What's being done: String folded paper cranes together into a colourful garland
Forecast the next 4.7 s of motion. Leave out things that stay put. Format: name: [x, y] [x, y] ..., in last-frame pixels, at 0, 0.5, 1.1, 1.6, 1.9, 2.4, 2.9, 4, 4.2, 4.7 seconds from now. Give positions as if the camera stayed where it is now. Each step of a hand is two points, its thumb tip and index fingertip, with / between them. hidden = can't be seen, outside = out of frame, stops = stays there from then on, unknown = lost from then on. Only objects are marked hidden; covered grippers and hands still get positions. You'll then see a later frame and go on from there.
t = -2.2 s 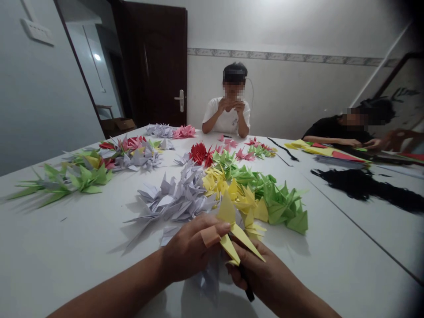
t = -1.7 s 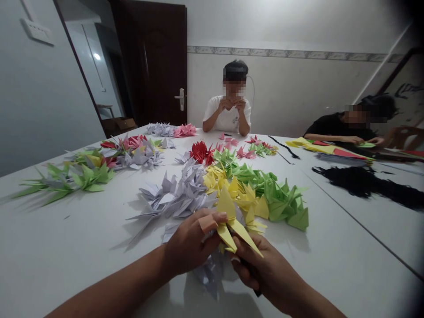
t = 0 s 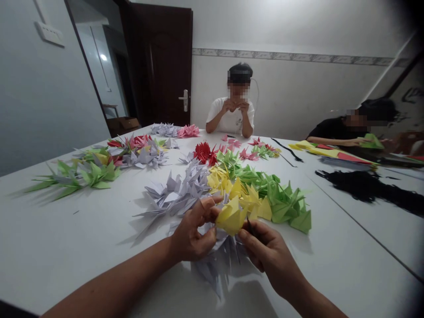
yellow paper crane: [231, 217] [223, 203] [221, 205] [218, 195] [219, 196] [218, 198] [230, 166] hidden hidden hidden
black pointed craft tool: [252, 232] [250, 233] [244, 252] [243, 254] [241, 255] [240, 258] [237, 262] [240, 259] [240, 261] [247, 251]
green paper crane: hidden hidden hidden hidden hidden hidden hidden hidden [98, 169] [210, 182]
left hand: [221, 232]/[223, 199] [212, 212]/[214, 195] [213, 214]/[216, 196] [206, 210]/[209, 191] [210, 209]/[209, 195] [211, 209]/[208, 199] [219, 161]/[221, 141] unknown
right hand: [237, 227]/[236, 235] [235, 229]/[232, 232] [228, 249]/[225, 249] [231, 250]/[225, 249] [231, 253]/[224, 252] [231, 255]/[223, 254] [227, 262]/[220, 261] [229, 256]/[222, 253] [229, 255]/[222, 253] [237, 251]/[230, 228]

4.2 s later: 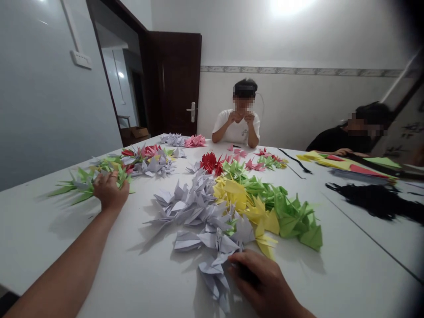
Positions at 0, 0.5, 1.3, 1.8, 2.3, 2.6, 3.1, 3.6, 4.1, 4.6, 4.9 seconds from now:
black pointed craft tool: [246, 274] [253, 263] [253, 256] [253, 251] [260, 266] [261, 266] [257, 253] [254, 251] [260, 248] [260, 255] [263, 253]
green paper crane: [114, 177] [217, 192] [231, 233] [239, 233] [251, 238] [253, 238] [233, 226] [232, 218] [235, 230] [238, 232] [240, 230]
left hand: [129, 176]/[121, 171] [198, 207]/[212, 192] [225, 237]/[233, 229] [230, 244]/[244, 236] [238, 257]/[256, 253] [237, 257]/[257, 253] [220, 230]/[227, 214] [228, 226]/[223, 210] [230, 244]/[233, 231] [221, 238]/[226, 218] [215, 222]/[221, 216]
right hand: [235, 267]/[228, 264] [244, 262]/[237, 239] [245, 260]/[239, 243] [243, 248]/[236, 245] [248, 246]/[246, 254] [249, 246]/[245, 252] [252, 245]/[242, 242] [244, 244]/[237, 242] [241, 245]/[241, 240] [243, 249]/[242, 253] [244, 245]/[245, 249]

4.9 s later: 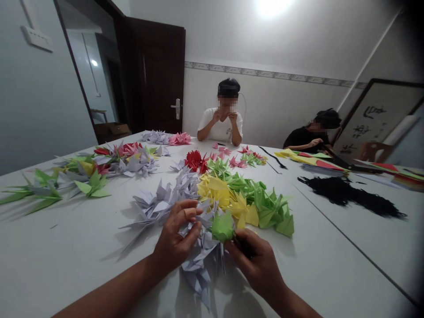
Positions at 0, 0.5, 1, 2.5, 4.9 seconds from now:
black pointed craft tool: [244, 247] [244, 243] [279, 187] [259, 224] hidden
green paper crane: [223, 227] [223, 224] [263, 172] hidden hidden
left hand: [197, 222]/[203, 215] [198, 222]/[204, 217] [191, 219]/[198, 215] [195, 225]/[201, 226] [176, 206]/[178, 203]
right hand: [226, 242]/[227, 246] [228, 239]/[228, 243] [262, 184]/[268, 182] [247, 226]/[248, 225] unknown

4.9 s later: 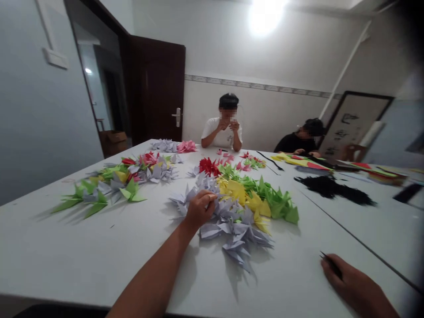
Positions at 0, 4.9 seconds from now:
left hand: [217, 200]/[217, 199] [237, 171]/[227, 147]

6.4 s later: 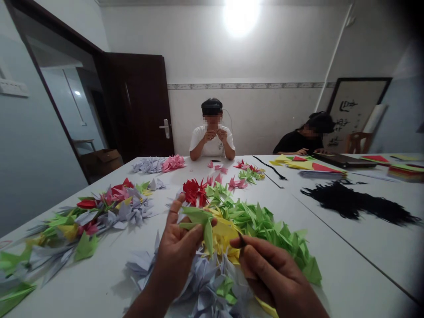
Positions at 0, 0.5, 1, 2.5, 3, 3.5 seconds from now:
black pointed craft tool: [243, 245] [235, 251] [239, 255] hidden [232, 264] hidden
green paper crane: [202, 223] [210, 231] [212, 232] [210, 239] [202, 229] [216, 242]
left hand: [203, 223]/[181, 198] [213, 230]/[204, 210] [214, 231]/[204, 211] [213, 235]/[202, 213] [208, 225]/[192, 204] [220, 242]/[198, 206]
right hand: [243, 245]/[229, 248] [230, 252]/[217, 253] [228, 255]/[217, 254] unknown

